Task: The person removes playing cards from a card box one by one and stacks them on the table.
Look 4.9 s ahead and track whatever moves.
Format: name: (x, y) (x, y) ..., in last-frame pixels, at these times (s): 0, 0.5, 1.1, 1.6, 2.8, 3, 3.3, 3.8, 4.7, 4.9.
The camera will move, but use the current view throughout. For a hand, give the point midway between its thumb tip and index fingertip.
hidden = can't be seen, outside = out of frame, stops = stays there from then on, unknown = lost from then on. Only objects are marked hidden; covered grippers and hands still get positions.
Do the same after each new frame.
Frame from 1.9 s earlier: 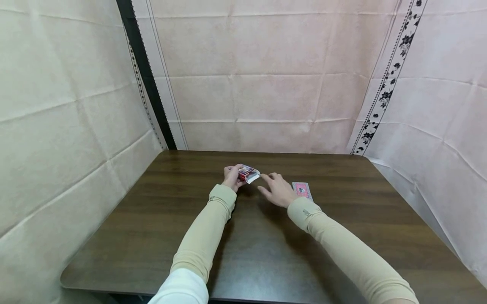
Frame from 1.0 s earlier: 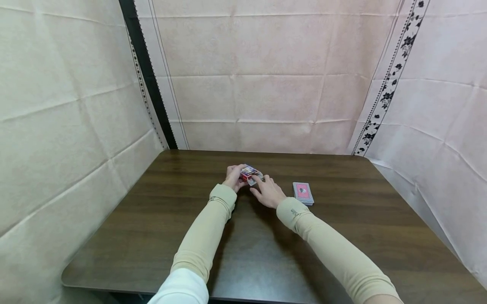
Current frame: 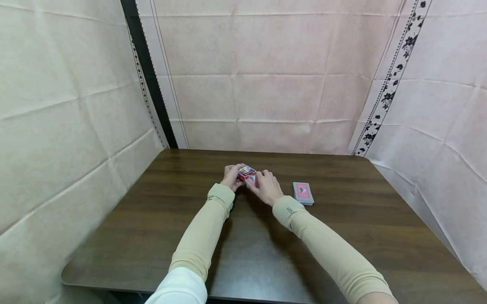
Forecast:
pink-backed playing card: (252, 180) (257, 180) (273, 179) (281, 180) (297, 183) (299, 185) (299, 187) (299, 188) (303, 191) (303, 191)
right hand: (250, 182) (258, 185) (274, 184) (281, 183) (297, 185) (298, 188) (299, 189) (298, 190) (261, 180) (254, 180)

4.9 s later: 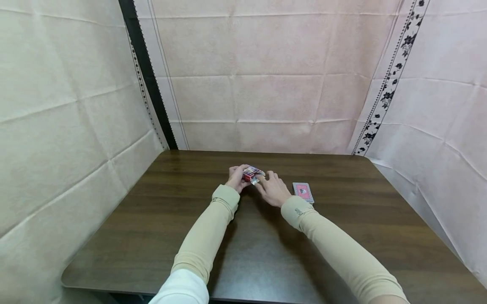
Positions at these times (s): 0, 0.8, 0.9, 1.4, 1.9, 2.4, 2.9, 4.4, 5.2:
pink-backed playing card: hidden hidden (256, 180) (257, 181) (270, 177) (283, 179) (291, 181) (300, 186) (303, 191)
right hand: (254, 180) (254, 182) (254, 181) (259, 188) (272, 183) (283, 183) (290, 183) (299, 190) (265, 180)

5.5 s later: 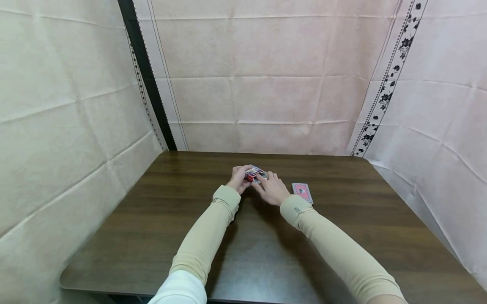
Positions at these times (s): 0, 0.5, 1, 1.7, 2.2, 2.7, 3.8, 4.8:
pink-backed playing card: hidden hidden (251, 182) (252, 182) (256, 182) (267, 180) (287, 182) (298, 187)
left hand: (245, 166) (243, 167) (238, 168) stops
right hand: (253, 179) (250, 182) (250, 185) (250, 183) (258, 186) (267, 184) (287, 185) (297, 190)

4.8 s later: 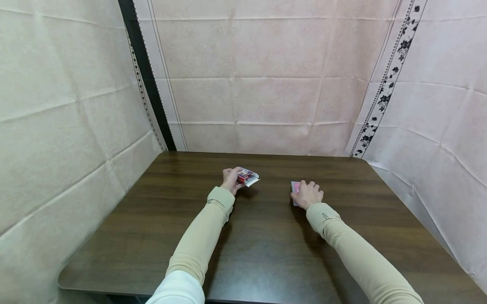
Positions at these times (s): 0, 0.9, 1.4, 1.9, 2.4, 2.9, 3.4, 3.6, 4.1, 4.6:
pink-backed playing card: hidden hidden hidden hidden (258, 182) (257, 183) (270, 178) (276, 178) (286, 180) (296, 185)
left hand: (236, 169) (237, 169) (240, 169) (247, 167) (244, 169) (238, 170) stops
right hand: (296, 190) (296, 191) (265, 181) (252, 182) (255, 184) (260, 188) (272, 185) (278, 184) (287, 186) (296, 187)

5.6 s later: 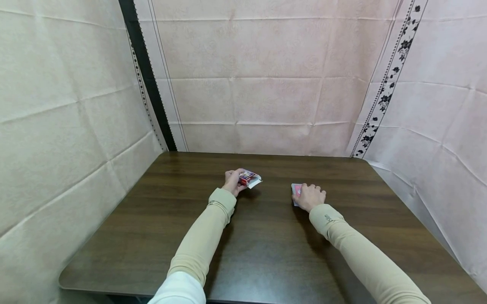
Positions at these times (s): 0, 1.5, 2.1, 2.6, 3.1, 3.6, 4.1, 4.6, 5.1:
pink-backed playing card: hidden hidden (259, 185) (269, 183) (279, 182) (293, 184) (298, 188) stops
right hand: (298, 193) (254, 184) (262, 190) (271, 189) (281, 190) (295, 188) (299, 191) (298, 194) (283, 185)

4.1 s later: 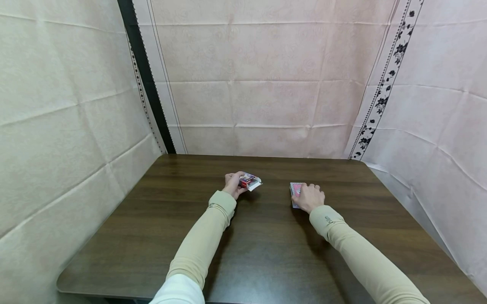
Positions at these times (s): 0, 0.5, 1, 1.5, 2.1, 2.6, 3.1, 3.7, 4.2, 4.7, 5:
pink-backed playing card: hidden hidden hidden hidden hidden (256, 187) (255, 188) (255, 187) (258, 187) (266, 185) (270, 185)
right hand: (297, 193) (297, 196) (282, 187) (254, 186) (252, 190) (255, 191) (254, 191) (254, 191) (259, 189) (266, 189) (272, 189)

